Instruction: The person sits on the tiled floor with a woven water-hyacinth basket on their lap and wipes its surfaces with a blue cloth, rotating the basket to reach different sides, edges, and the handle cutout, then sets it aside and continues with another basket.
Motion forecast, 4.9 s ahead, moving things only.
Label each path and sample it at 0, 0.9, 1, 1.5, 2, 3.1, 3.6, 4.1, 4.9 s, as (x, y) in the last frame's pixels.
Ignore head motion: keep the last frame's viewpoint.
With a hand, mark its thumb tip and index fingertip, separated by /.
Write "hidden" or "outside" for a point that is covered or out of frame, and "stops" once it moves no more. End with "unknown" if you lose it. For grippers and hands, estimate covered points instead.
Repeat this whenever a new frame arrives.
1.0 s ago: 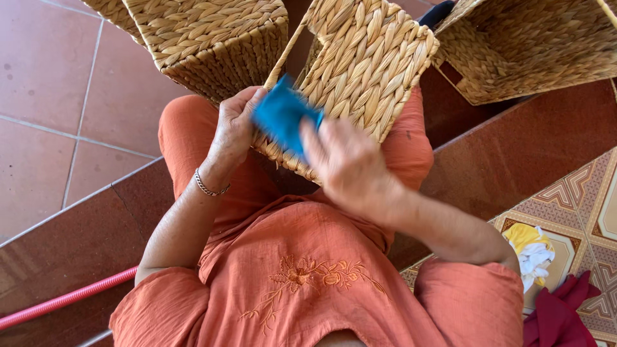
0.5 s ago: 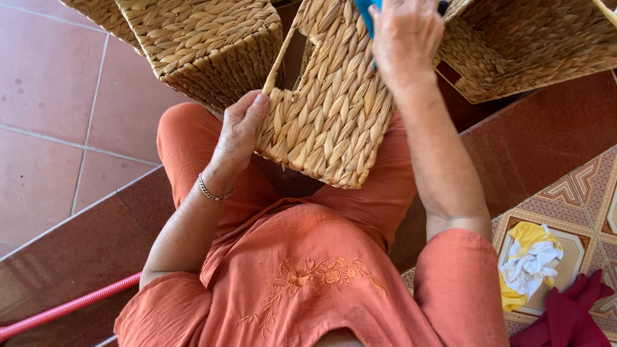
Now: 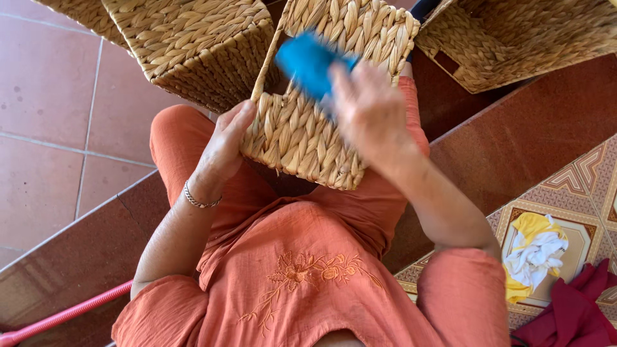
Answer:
woven water-hyacinth basket: (328, 96) (283, 80) (280, 86) (271, 89) (273, 86) (285, 75) (335, 59) (332, 62) (299, 55)
blue cloth: (313, 66) (341, 87) (353, 93) (309, 72) (360, 112) (338, 90) (380, 122) (404, 73) (374, 41)
left hand: (248, 105)/(269, 109) (192, 102)/(213, 94) (189, 100)/(208, 94) (176, 90)/(195, 87) (177, 89)/(195, 87) (196, 84)/(212, 82) (248, 58)/(267, 62) (253, 51)/(268, 60) (212, 68)/(230, 64)
right hand: (327, 96)/(337, 68) (344, 102)/(356, 86) (351, 104)/(362, 95) (318, 85)/(332, 65) (358, 111)/(370, 109) (338, 116)/(356, 96) (372, 125)/(375, 120) (392, 98)/(409, 84) (370, 61)/(386, 47)

